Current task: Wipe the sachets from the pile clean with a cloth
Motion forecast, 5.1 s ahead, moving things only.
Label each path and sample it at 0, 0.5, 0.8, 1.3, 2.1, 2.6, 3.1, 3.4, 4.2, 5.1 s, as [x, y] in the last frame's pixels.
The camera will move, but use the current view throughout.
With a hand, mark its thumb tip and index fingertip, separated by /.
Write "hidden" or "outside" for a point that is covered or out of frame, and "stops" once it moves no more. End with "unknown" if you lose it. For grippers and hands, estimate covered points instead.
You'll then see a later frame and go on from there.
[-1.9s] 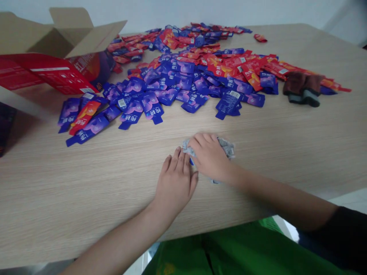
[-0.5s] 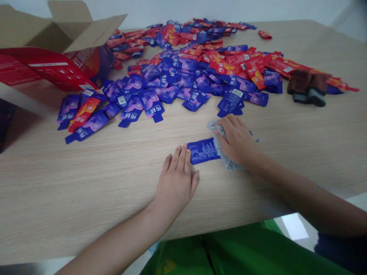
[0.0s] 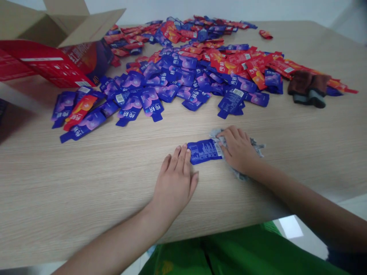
grey cloth: [236, 154] [221, 151] [236, 158] [226, 161] [234, 159] [221, 155] [239, 158] [221, 153] [222, 151] [240, 159]
purple sachet: [204, 150] [194, 159] [204, 151] [199, 152] [204, 151] [195, 154] [206, 150] [195, 157] [196, 155] [205, 149]
right hand: [221, 144]/[218, 138] [199, 152]/[193, 148] [222, 147]/[219, 141] [217, 158]/[205, 145] [226, 151]/[213, 140] [203, 160]/[194, 151] [230, 146]/[222, 142] [203, 155]/[194, 143] [205, 154]/[194, 143] [232, 150]/[218, 138]

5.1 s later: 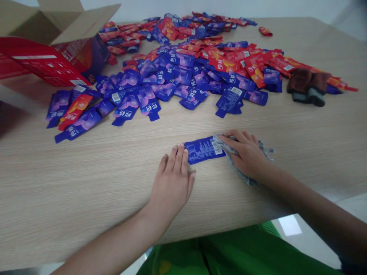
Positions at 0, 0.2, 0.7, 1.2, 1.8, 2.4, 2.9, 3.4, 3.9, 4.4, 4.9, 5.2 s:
grey cloth: [238, 159] [220, 155] [238, 159] [225, 155] [220, 155] [205, 154] [224, 153] [243, 159] [241, 155] stops
purple sachet: [203, 149] [198, 152] [202, 149] [196, 152] [194, 154] [216, 138] [200, 150] [202, 146] [203, 147] [206, 149] [202, 135] [198, 140]
left hand: [192, 172]/[187, 151] [193, 172]/[187, 151] [192, 172]/[187, 151] [193, 172]/[187, 151] [193, 172]/[187, 152] [193, 173]/[186, 155] [193, 172]/[187, 151] [192, 172]/[188, 151] [192, 172]/[188, 152] [194, 154]/[189, 143] [188, 148]/[192, 147] [181, 162]/[185, 150]
right hand: [230, 150]/[215, 138] [213, 150]/[201, 136] [227, 149]/[217, 136] [210, 153]/[202, 139] [203, 152]/[194, 141] [192, 153]/[184, 141] [219, 148]/[208, 136] [231, 155]/[219, 147] [228, 146]/[216, 141] [226, 141]/[217, 135] [232, 140]/[224, 132] [228, 142]/[218, 136]

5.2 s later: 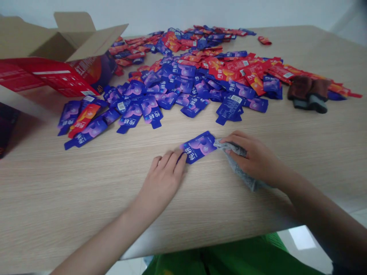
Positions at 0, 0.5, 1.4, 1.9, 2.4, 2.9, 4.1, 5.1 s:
grey cloth: [241, 164] [220, 150] [236, 155] [233, 155] [219, 153] [218, 152] [223, 149] [232, 149]
purple sachet: [198, 147] [193, 151] [203, 150] [201, 153] [197, 156] [196, 154] [200, 153] [204, 152]
right hand: [228, 149]/[218, 143] [207, 152]/[194, 143] [224, 143]/[214, 136] [221, 150]/[213, 149] [209, 158]/[199, 157] [216, 157]/[202, 155] [218, 147]/[209, 145] [221, 150]/[210, 150]

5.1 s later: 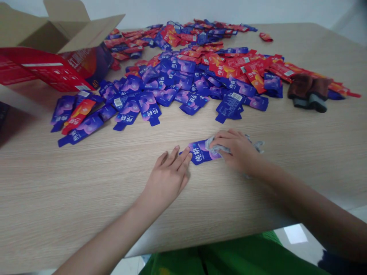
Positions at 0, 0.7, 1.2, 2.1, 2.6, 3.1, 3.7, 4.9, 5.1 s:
grey cloth: [231, 148] [240, 152] [236, 154] [210, 146] [244, 148] [235, 148] [234, 148] [217, 144] [234, 146]
purple sachet: [202, 151] [205, 150] [203, 150] [198, 153] [206, 148] [202, 150] [201, 150] [196, 156] [201, 150]
right hand: [219, 149]/[209, 149] [227, 144]/[219, 145] [224, 154]/[214, 154] [206, 148]/[196, 146] [234, 140]/[221, 134] [225, 148]/[214, 146] [217, 151]/[206, 150] [202, 145]/[194, 141] [211, 144]/[206, 138]

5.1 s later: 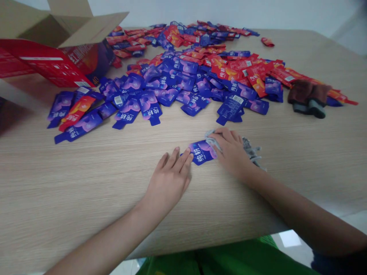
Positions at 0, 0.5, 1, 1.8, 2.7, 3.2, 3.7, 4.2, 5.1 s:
grey cloth: [235, 149] [219, 152] [219, 150] [239, 154] [148, 145] [151, 143] [228, 142] [240, 161] [222, 158]
purple sachet: [202, 151] [196, 159] [197, 155] [204, 149] [116, 138] [87, 117] [92, 122] stops
purple sachet: [150, 107] [150, 107] [150, 107] [150, 107] [150, 107] [150, 107] [170, 116] [203, 149] [194, 166]
left hand: [185, 173]/[193, 156] [187, 173]/[192, 157] [186, 173]/[192, 157] [185, 172]/[192, 156] [115, 138]/[108, 134] [99, 116]/[92, 105] [180, 125]/[173, 113] [188, 164]/[200, 153] [190, 176]/[193, 160]
right hand: [212, 146]/[207, 140] [198, 152]/[194, 147] [204, 147]/[200, 144] [216, 152]/[212, 149] [128, 132]/[125, 126] [132, 128]/[126, 124] [211, 122]/[206, 119] [228, 145]/[223, 141] [198, 153]/[191, 152]

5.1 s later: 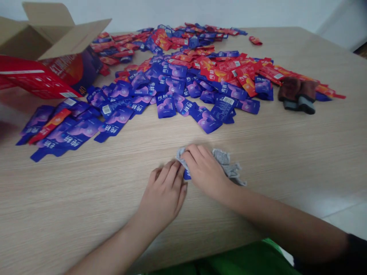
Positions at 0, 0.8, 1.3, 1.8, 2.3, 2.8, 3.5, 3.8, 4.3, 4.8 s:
grey cloth: [215, 163] [221, 168] [215, 169] [225, 163] [233, 169] [238, 168] [231, 163] [212, 161] [234, 156] [238, 162]
purple sachet: [188, 173] [192, 170] [191, 172] [197, 166] [199, 165] [199, 163] [196, 165] [193, 170] [202, 162] [201, 163]
right hand: [191, 160]/[184, 160] [199, 164]/[194, 163] [194, 167]/[187, 163] [209, 159]/[205, 156] [219, 162]/[212, 159] [217, 170]/[207, 167] [216, 162]/[204, 151] [199, 160]/[189, 158] [218, 150]/[212, 147] [217, 155]/[213, 152]

